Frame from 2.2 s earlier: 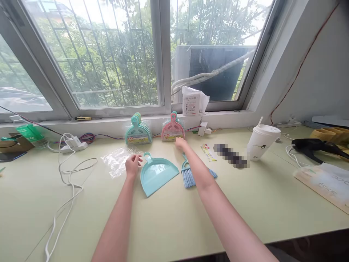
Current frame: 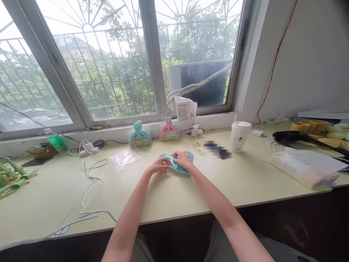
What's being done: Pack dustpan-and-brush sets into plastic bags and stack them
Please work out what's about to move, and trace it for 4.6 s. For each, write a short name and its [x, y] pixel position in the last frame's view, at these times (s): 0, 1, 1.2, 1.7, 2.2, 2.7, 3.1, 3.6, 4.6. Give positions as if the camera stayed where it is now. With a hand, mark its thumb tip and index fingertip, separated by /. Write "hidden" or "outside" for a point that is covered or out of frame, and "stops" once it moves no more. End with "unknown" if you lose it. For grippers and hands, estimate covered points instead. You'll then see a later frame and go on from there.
teal dustpan: [176, 163] [179, 166] [179, 165] [172, 156] [155, 152] [156, 152] [157, 152] [163, 154] [167, 152]
teal brush with blue bristles: [180, 162] [180, 165] [180, 164] [172, 158] [156, 153] [157, 154] [158, 154] [164, 156] [167, 153]
colorful label card: [198, 148] [198, 148] [198, 148] [198, 148] [177, 156] [173, 164] [174, 163] [173, 149] [170, 158]
left hand: [169, 166]/[169, 163] [162, 165]/[168, 164] [161, 165]/[167, 164] [168, 158]/[164, 154] [150, 153]/[149, 152] [152, 153]/[150, 152] [152, 153]/[151, 152] [159, 153]/[158, 153] [165, 158]/[162, 155]
right hand: [175, 160]/[173, 157] [172, 165]/[169, 161] [172, 165]/[169, 161] [183, 148]/[180, 146] [186, 157]/[180, 158] [177, 160]/[171, 162] [174, 161]/[174, 156] [176, 147]/[175, 142] [167, 156]/[173, 149]

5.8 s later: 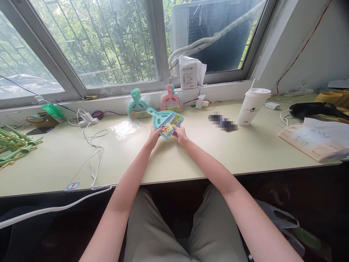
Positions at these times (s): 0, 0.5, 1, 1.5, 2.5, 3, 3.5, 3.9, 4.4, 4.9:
teal dustpan: [166, 122] [169, 124] [167, 129] [168, 128] [164, 122] [169, 117] [167, 116] [167, 116] [164, 120] [161, 124]
colorful label card: [171, 127] [173, 127] [171, 128] [174, 127] [168, 124] [174, 123] [171, 122] [171, 122] [167, 126] [164, 128]
clear plastic bag: [125, 130] [130, 128] [143, 132] [143, 132] [145, 113] [159, 115] [162, 115] [166, 118] [164, 124] [161, 127]
left hand: [163, 129]/[161, 123] [148, 132]/[145, 128] [155, 133]/[151, 132] [147, 132]/[149, 131] [143, 119]/[128, 117] [166, 126]/[168, 122] [154, 121]/[161, 117] [160, 123]/[165, 121] [159, 130]/[160, 125] [154, 133]/[157, 129]
right hand: [173, 126]/[173, 125] [176, 126]/[176, 124] [174, 129]/[173, 126] [178, 127]/[176, 125] [169, 125]/[171, 124] [175, 122]/[175, 122] [172, 121]/[174, 120] [172, 120]/[174, 119] [178, 120]/[176, 123] [177, 123]/[175, 124]

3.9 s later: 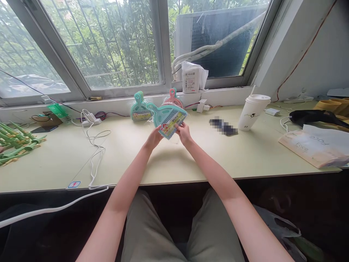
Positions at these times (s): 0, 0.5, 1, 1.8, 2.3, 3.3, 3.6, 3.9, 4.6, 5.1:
teal dustpan: [168, 119] [165, 123] [162, 127] [164, 129] [168, 129] [140, 112] stops
teal brush with blue bristles: [168, 119] [165, 123] [162, 127] [164, 129] [168, 129] [140, 113] stops
colorful label card: [172, 124] [169, 128] [165, 130] [166, 133] [169, 136] [142, 118] stops
clear plastic bag: [168, 120] [165, 126] [162, 129] [164, 131] [168, 132] [139, 112] stops
left hand: [162, 125]/[167, 123] [160, 132]/[162, 127] [156, 134]/[159, 131] [157, 137]/[161, 133] [161, 137]/[162, 131] [132, 122]/[131, 121] [133, 120]/[130, 116] [132, 121]/[128, 118] [130, 128]/[127, 123] [138, 130]/[141, 128]
right hand: [174, 123]/[176, 121] [180, 123]/[178, 126] [179, 125]/[177, 127] [179, 126]/[177, 127] [179, 131]/[180, 127] [152, 118]/[152, 115] [151, 117]/[152, 112] [151, 116]/[153, 111] [182, 120]/[183, 116] [180, 112]/[184, 109]

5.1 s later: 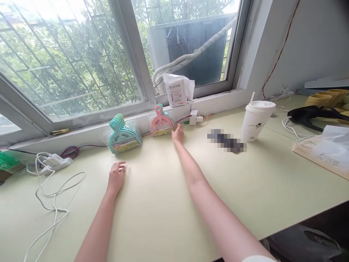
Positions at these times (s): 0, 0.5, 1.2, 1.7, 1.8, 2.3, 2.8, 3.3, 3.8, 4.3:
pink dustpan: [161, 122] [161, 124] [156, 165] [152, 156] [152, 156] [156, 157] [160, 160] [180, 151] [167, 157] [162, 161]
pink brush with white bristles: [161, 123] [161, 125] [156, 165] [152, 156] [152, 156] [156, 157] [160, 161] [180, 151] [167, 157] [163, 161]
colorful label card: [162, 131] [162, 132] [162, 173] [164, 159] [164, 159] [169, 162] [168, 161] [187, 154] [177, 160] [195, 147]
clear plastic bag: [161, 123] [161, 125] [157, 167] [153, 155] [153, 155] [156, 154] [157, 153] [116, 164] [117, 180] [117, 180]
left hand: [124, 168]/[127, 163] [125, 165]/[127, 164] [149, 169]/[152, 163] [152, 168]/[151, 160] [153, 168]/[150, 159] [157, 169]/[154, 158] [143, 160]/[151, 160] [99, 179]/[72, 194] [155, 161]/[163, 162] [153, 167]/[154, 162]
right hand: [173, 129]/[176, 125] [173, 129]/[173, 127] [172, 155]/[172, 154] [172, 157]/[172, 161] [176, 155]/[175, 154] [174, 158]/[176, 157] [172, 161]/[176, 155] [188, 152]/[188, 147] [178, 159]/[177, 155] [196, 146]/[190, 148]

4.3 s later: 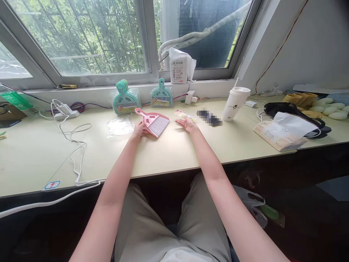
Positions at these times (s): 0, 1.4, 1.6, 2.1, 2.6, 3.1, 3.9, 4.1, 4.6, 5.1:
pink dustpan: [155, 123] [152, 121] [156, 126] [159, 133] [174, 137] [173, 136] [173, 134] [174, 133] [172, 133] [159, 122]
pink brush with white bristles: [156, 124] [179, 115] [185, 122] [186, 131] [173, 135] [174, 135] [174, 133] [174, 133] [172, 131] [159, 124]
colorful label card: [183, 116] hidden hidden [192, 118] stops
left hand: [148, 124]/[149, 122] [145, 121]/[147, 119] [143, 124]/[146, 126] [147, 126]/[146, 130] [159, 130]/[159, 123] [156, 131]/[161, 131] [156, 132]/[161, 132] [156, 132]/[161, 132] [156, 126]/[157, 118] [153, 121]/[155, 118]
right hand: [184, 116]/[179, 117] [172, 108]/[175, 111] [182, 115]/[184, 116] [183, 127]/[186, 125] [170, 130]/[171, 129] [166, 131]/[167, 131] [169, 132]/[168, 131] [169, 132]/[168, 131] [165, 129]/[165, 128] [186, 119]/[184, 116]

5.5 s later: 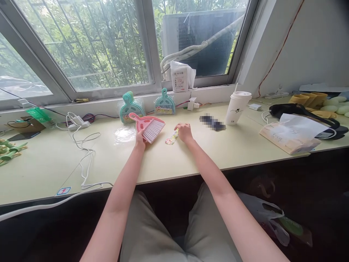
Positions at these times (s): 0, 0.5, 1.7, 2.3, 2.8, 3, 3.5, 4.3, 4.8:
pink dustpan: [149, 127] [155, 131] [161, 125] [160, 126] [156, 126] [161, 129] [161, 130] [160, 125] [166, 128]
pink brush with white bristles: [151, 129] [156, 132] [161, 125] [161, 126] [157, 126] [157, 126] [159, 125] [161, 124] [166, 128]
colorful label card: [173, 138] [175, 130] [166, 130] [164, 128] [162, 134] [163, 135] [164, 136] [165, 130] [170, 129]
clear plastic bag: [125, 135] [125, 135] [125, 135] [124, 137] [135, 127] [141, 136] stops
left hand: [146, 128]/[145, 125] [151, 130]/[150, 128] [160, 134]/[158, 125] [135, 135]/[132, 129] [142, 127]/[145, 122] [161, 127]/[159, 124] [162, 126]/[163, 127] [168, 138]/[173, 136] [183, 154]/[185, 148]

